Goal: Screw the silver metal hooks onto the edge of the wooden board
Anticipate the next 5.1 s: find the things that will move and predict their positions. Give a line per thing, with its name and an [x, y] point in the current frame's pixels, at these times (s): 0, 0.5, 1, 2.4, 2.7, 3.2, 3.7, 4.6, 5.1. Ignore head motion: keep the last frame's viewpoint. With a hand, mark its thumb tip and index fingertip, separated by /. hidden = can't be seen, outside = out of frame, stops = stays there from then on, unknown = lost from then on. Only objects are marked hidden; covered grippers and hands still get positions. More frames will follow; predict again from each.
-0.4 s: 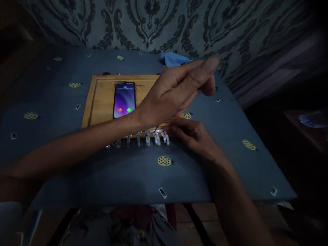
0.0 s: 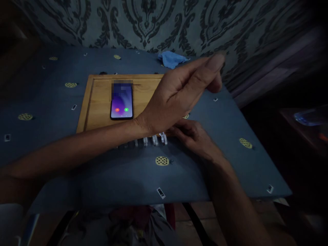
left hand: [218, 51]/[212, 93] [241, 36]/[212, 97] [227, 54]/[214, 100] [243, 68]/[232, 108] [240, 70]/[237, 110] [243, 71]/[236, 107] [236, 72]/[233, 106] [207, 101]/[247, 100] [218, 79]/[222, 96]
right hand: [165, 128]/[159, 126] [164, 128]/[159, 126] [166, 128]/[164, 132] [165, 129]/[168, 133] [166, 127]/[170, 132] [167, 125]/[170, 133] [165, 126]/[170, 134] [165, 122]/[169, 130] [163, 125]/[172, 127]

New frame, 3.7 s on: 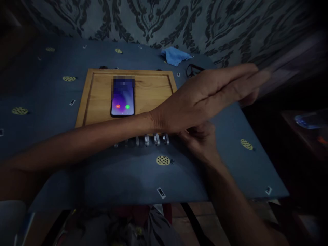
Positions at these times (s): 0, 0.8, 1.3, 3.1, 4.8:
left hand: [253, 69]/[245, 106] [217, 100]/[262, 100] [232, 76]/[235, 94] unknown
right hand: [168, 126]/[173, 134] [169, 121]/[172, 129] [167, 124]/[174, 126] [170, 129]/[168, 130] [127, 87]/[128, 87]

